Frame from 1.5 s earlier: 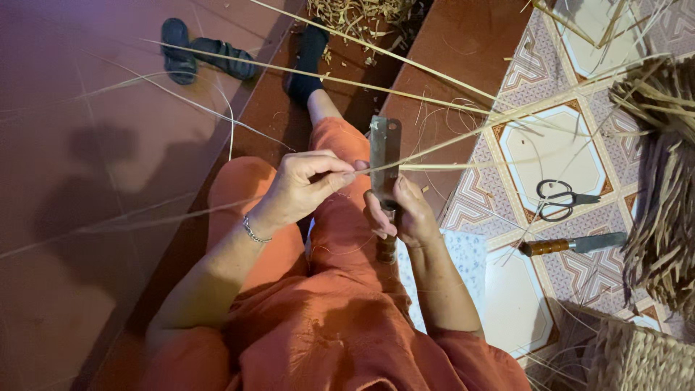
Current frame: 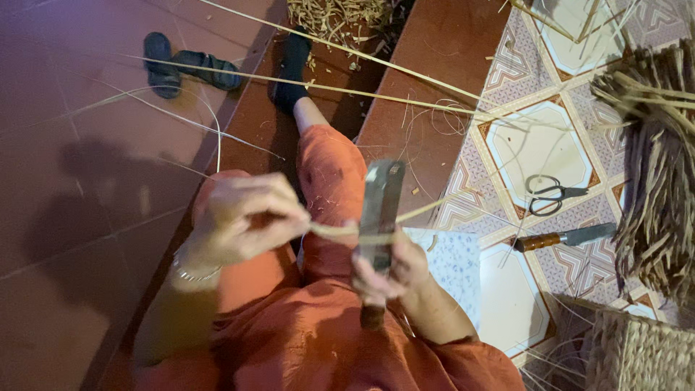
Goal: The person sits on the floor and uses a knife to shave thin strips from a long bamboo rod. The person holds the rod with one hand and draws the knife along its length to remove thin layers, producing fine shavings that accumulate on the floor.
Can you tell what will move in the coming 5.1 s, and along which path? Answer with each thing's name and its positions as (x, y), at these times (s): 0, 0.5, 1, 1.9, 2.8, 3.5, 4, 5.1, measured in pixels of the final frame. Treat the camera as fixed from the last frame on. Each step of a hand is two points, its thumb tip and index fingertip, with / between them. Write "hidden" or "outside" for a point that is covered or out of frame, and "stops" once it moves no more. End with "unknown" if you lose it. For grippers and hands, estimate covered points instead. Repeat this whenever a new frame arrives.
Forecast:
broad square-tipped knife with wooden handle: (378, 239) (375, 222) (404, 206) (385, 188) stops
long split bamboo strip: (331, 231) (287, 153) (328, 161) (234, 248) (408, 289) (371, 215) (358, 198) (340, 169)
left hand: (302, 225)/(301, 222) (272, 167)/(275, 161) (317, 167)/(320, 157) (305, 334)/(296, 310) (320, 222)/(316, 221) (363, 206)/(361, 203) (348, 190)/(345, 189) (335, 166)/(331, 163)
right hand: (402, 227)/(343, 228) (385, 221)/(365, 194) (393, 206)/(407, 173) outside (452, 190)/(430, 209) (385, 118)/(376, 128) (386, 105)/(377, 114) (338, 126)/(337, 135)

